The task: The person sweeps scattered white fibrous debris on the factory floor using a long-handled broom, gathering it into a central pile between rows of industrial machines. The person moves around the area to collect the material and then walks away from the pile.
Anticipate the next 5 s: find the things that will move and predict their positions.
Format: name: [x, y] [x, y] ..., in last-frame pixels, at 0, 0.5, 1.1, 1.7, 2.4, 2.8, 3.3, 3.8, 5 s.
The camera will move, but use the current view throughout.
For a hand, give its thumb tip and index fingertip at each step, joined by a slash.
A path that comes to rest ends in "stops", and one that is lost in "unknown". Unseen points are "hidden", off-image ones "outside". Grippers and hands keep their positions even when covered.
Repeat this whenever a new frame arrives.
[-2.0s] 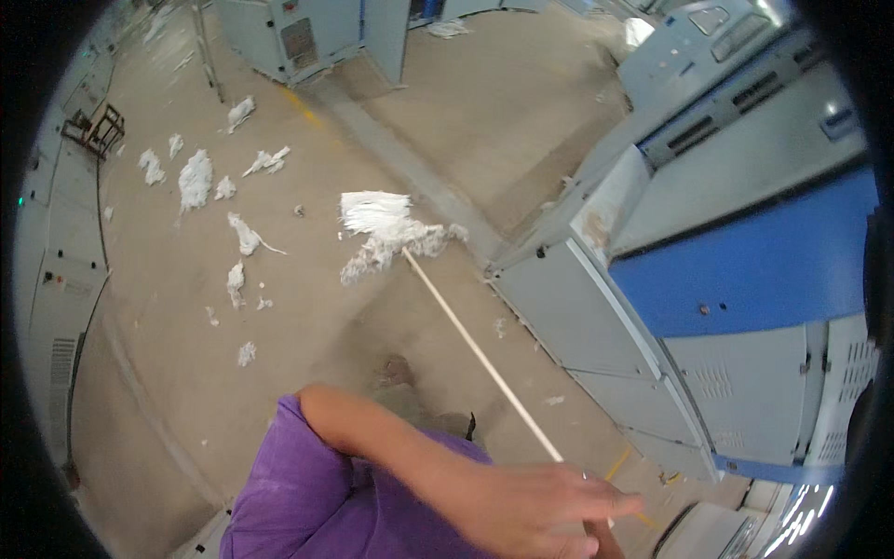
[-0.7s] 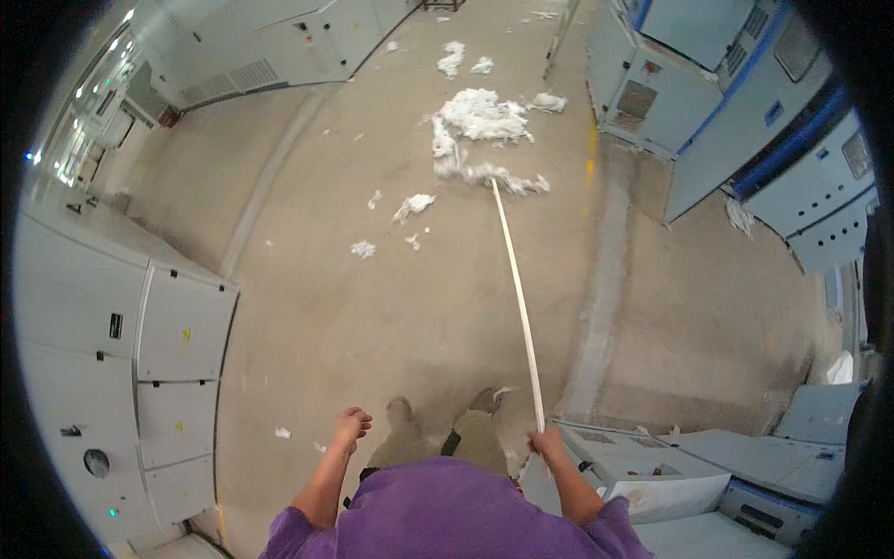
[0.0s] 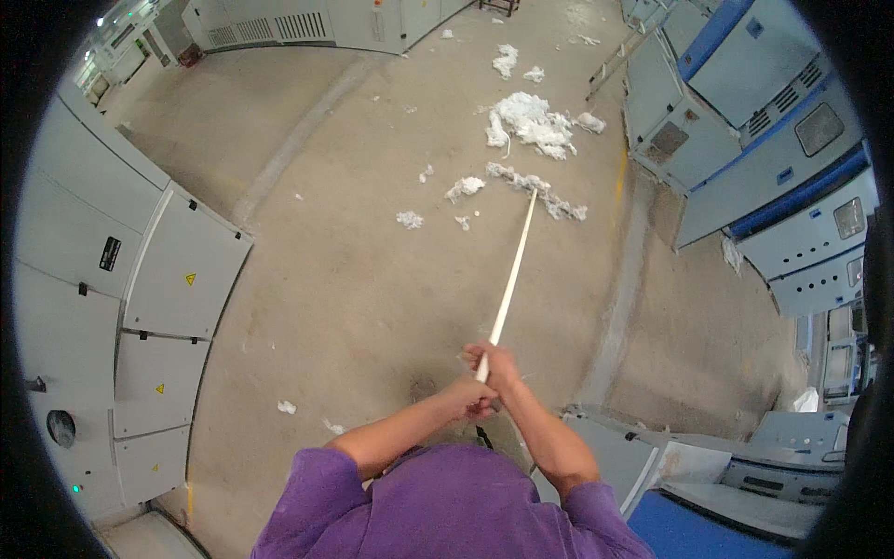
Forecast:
long-handled broom: [511, 284] [411, 325] [398, 271] [455, 124] [504, 133] [513, 133] [566, 96] [575, 55] [647, 87]
pile of white fibrous debris: [529, 124] [529, 124] [529, 124] [521, 61] [515, 56] [530, 62] [560, 44] [551, 15] [570, 41]
left hand: [500, 392]/[492, 394] [291, 523]/[296, 514] [281, 460]/[288, 454] [378, 176]/[377, 184] [303, 150]/[303, 156] [359, 134]/[360, 140] [425, 84]/[426, 89] [448, 74]/[450, 77] [526, 64]/[526, 68]
right hand: [480, 341]/[474, 344] [376, 357]/[376, 364] [360, 327]/[360, 335] [399, 162]/[395, 166] [471, 201]/[466, 214] [469, 187]/[459, 198] [561, 134]/[557, 144] [583, 79]/[584, 85] [689, 114]/[692, 120]

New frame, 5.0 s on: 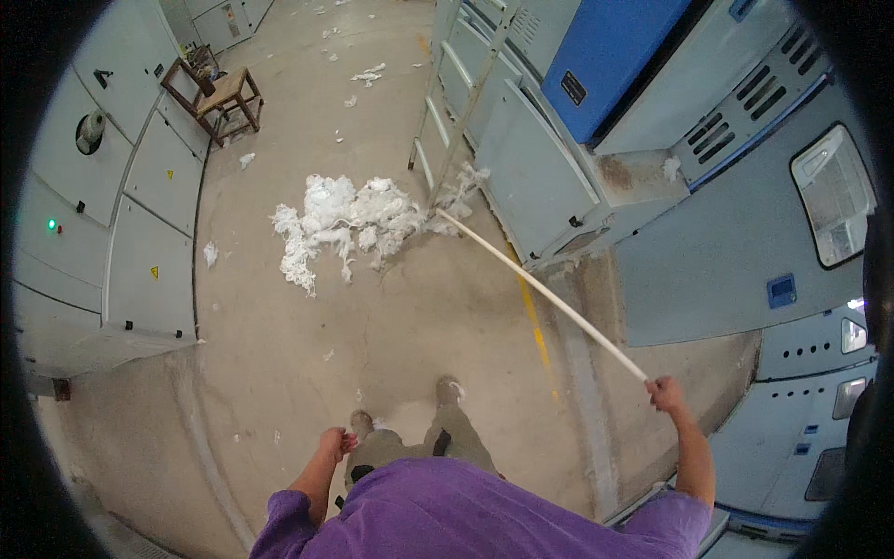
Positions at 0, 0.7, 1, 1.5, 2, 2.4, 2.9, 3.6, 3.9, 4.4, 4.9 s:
long-handled broom: [542, 289] [545, 319] [459, 343] [347, 331] [272, 386] [266, 360] [208, 338] [197, 243] [254, 211] [324, 170] [324, 99]
pile of white fibrous debris: [346, 221] [346, 221] [323, 242] [264, 233] [233, 267] [241, 225] [242, 187] [219, 147] [250, 121] [301, 96] [290, 59]
left hand: [344, 430]/[349, 431] [348, 452]/[353, 454] [350, 441]/[355, 441] [311, 470]/[315, 467] [288, 498]/[293, 493] [269, 493]/[266, 483] [160, 493]/[155, 484] [150, 331]/[152, 334] [178, 282]/[190, 288] [155, 311]/[157, 317] [201, 217]/[205, 220]
right hand: [648, 385]/[652, 395] [652, 363]/[656, 360] [565, 414]/[570, 411] [383, 384]/[383, 390] [288, 452]/[291, 454] [275, 398]/[278, 401] [192, 398]/[195, 403] [184, 303]/[182, 307] [242, 281]/[244, 286] [335, 256]/[347, 264] [345, 138]/[354, 146]

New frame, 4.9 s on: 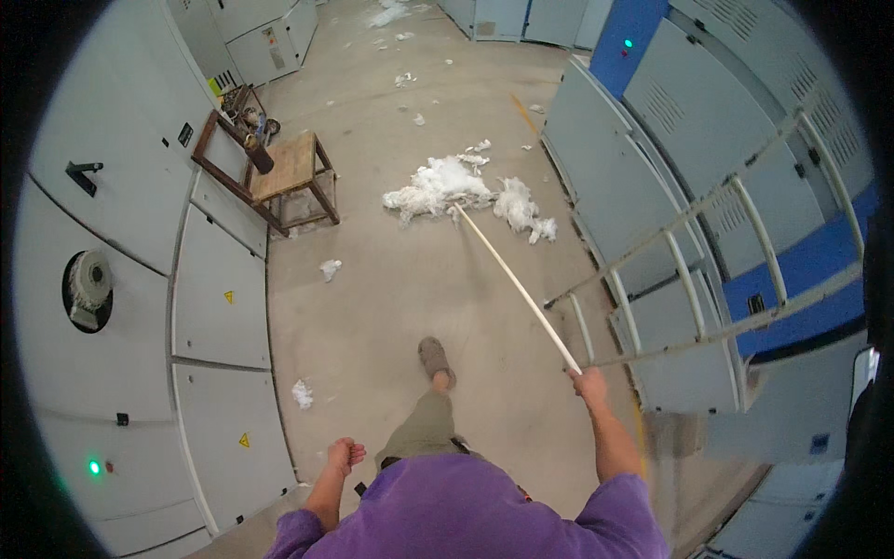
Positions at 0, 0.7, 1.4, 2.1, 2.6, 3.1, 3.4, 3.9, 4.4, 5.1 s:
long-handled broom: [517, 284] [475, 165] [495, 129] [509, 97] [469, 51] [441, 78] [411, 107] [408, 95] [407, 60] [402, 47]
pile of white fibrous debris: [443, 186] [408, 104] [404, 98] [404, 98] [399, 63] [374, 64] [371, 77] [367, 65] [381, 43] [369, 18]
left hand: [349, 440]/[356, 442] [369, 245]/[371, 247] [373, 213]/[378, 215] [421, 88]/[423, 92] [425, 44]/[427, 49] outside [294, 8]/outside [277, 4]/outside outside outside
right hand: [573, 376]/[582, 385] [533, 223]/[546, 234] [580, 184]/[593, 197] [582, 111]/[596, 118] [512, 67]/[519, 75] [532, 75]/[539, 80] [521, 52]/[530, 54] [456, 100]/[458, 105] [426, 77]/[425, 82] [404, 45]/[405, 50]

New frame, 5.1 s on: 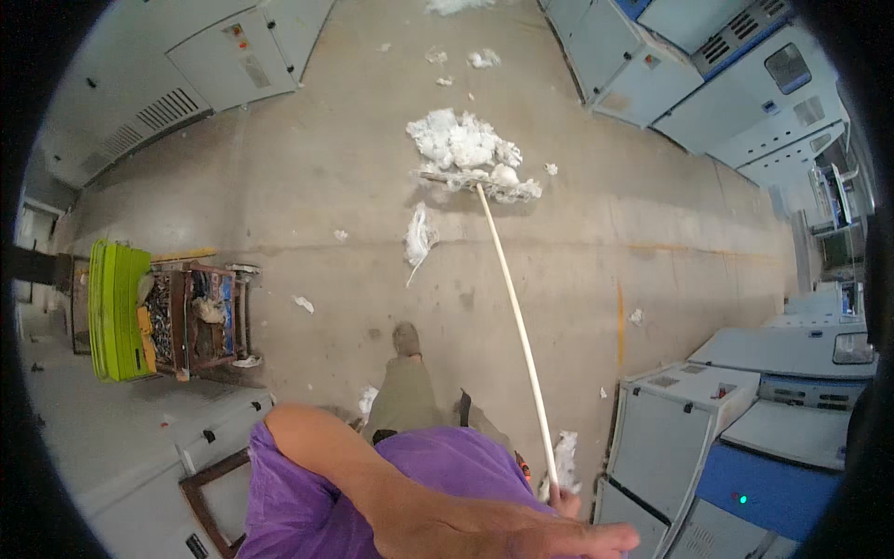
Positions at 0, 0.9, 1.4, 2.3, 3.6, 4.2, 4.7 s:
long-handled broom: [520, 321] [484, 305] [512, 199] [578, 242] [555, 78] [521, 15] outside
pile of white fibrous debris: [461, 145] [476, 145] [473, 91] [496, 46] [500, 11] outside outside
left hand: outside/[647, 529] [699, 523]/[706, 503] [516, 270]/[519, 270] [374, 258]/[375, 267] [485, 94]/[487, 98] [448, 72]/[454, 75] [398, 34]/[403, 36]
right hand: [555, 484]/[552, 497] [474, 437]/[475, 453] [519, 310]/[520, 323] [617, 400]/[615, 410] [608, 137]/[610, 145] [554, 46]/[557, 51] [536, 20]/[541, 24]

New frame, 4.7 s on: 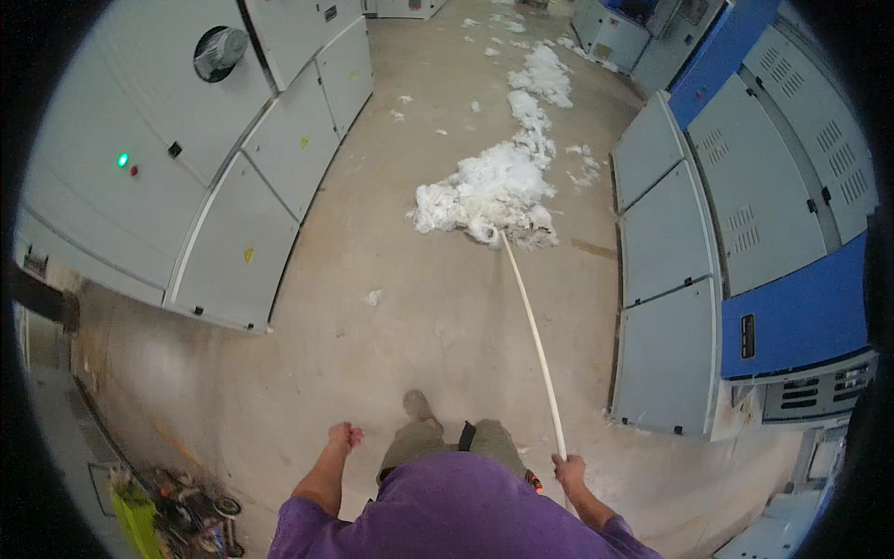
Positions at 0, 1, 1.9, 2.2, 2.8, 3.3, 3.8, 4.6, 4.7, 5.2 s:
long-handled broom: [536, 335] [498, 200] [544, 105] [554, 72] [516, 115] [511, 168] [539, 246] [597, 133] [601, 122] [617, 94]
pile of white fibrous debris: [489, 191] [514, 104] [553, 52] [558, 44] [551, 80] [551, 80] [551, 80] [551, 80] [551, 80] [582, 43]
left hand: [351, 424]/[358, 428] [310, 241]/[312, 249] [400, 112]/[399, 119] [421, 88]/[418, 96] [446, 77]/[444, 81] [498, 93]/[497, 94] [503, 113]/[503, 113] [497, 95]/[496, 99] [495, 91]/[494, 95] [522, 94]/[522, 99]
right hand: [557, 460]/[559, 472] [483, 297]/[475, 317] [547, 142]/[547, 156] [560, 97]/[562, 107] [505, 127]/[507, 137] [458, 174]/[456, 181] [505, 288]/[502, 299] [614, 170]/[620, 179] [619, 158]/[625, 165] [642, 122]/[645, 126]

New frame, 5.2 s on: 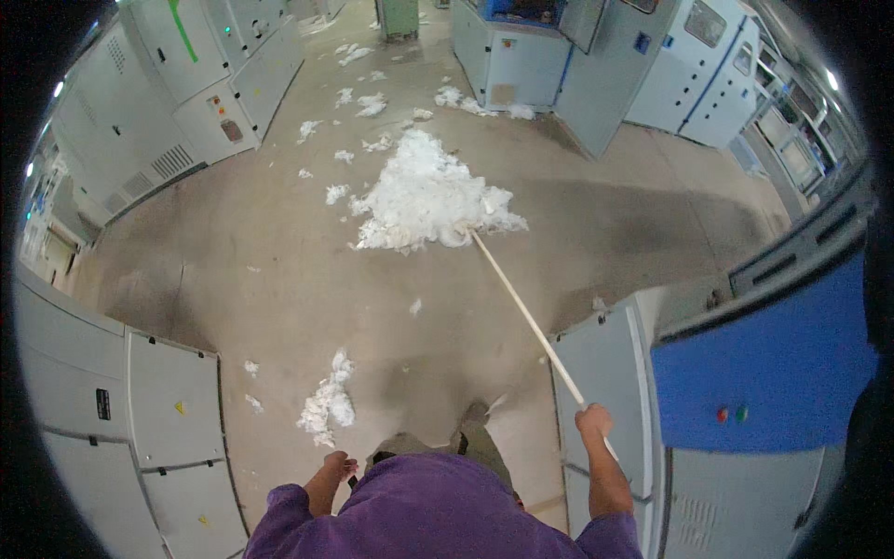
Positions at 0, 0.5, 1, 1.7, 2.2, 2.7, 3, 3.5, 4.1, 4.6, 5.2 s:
long-handled broom: [531, 321] [501, 224] [472, 148] [476, 91] [489, 88] [462, 59] [432, 42] [449, 59] [438, 92] [394, 172] [404, 386]
pile of white fibrous debris: [426, 198] [405, 146] [388, 97] [384, 62] [371, 73] [369, 68] [372, 60] [358, 103] [358, 103] [358, 103] hidden
left hand: [345, 452]/[348, 455] [390, 390]/[394, 396] [412, 191]/[415, 196] [438, 235]/[442, 244] [367, 150]/[370, 153] [389, 156]/[395, 159] [419, 144]/[426, 144] [437, 83]/[435, 90] [436, 114]/[434, 119] [381, 181]/[373, 190] [507, 499]/[494, 510]
right hand: [582, 414]/[590, 415] [556, 303]/[563, 307] [519, 190]/[525, 197] [542, 114]/[546, 118] [552, 99]/[555, 102] [509, 67]/[515, 70] [461, 52]/[466, 55] [467, 67]/[469, 71] [428, 125]/[436, 130] [402, 157]/[404, 159] [365, 352]/[373, 354]

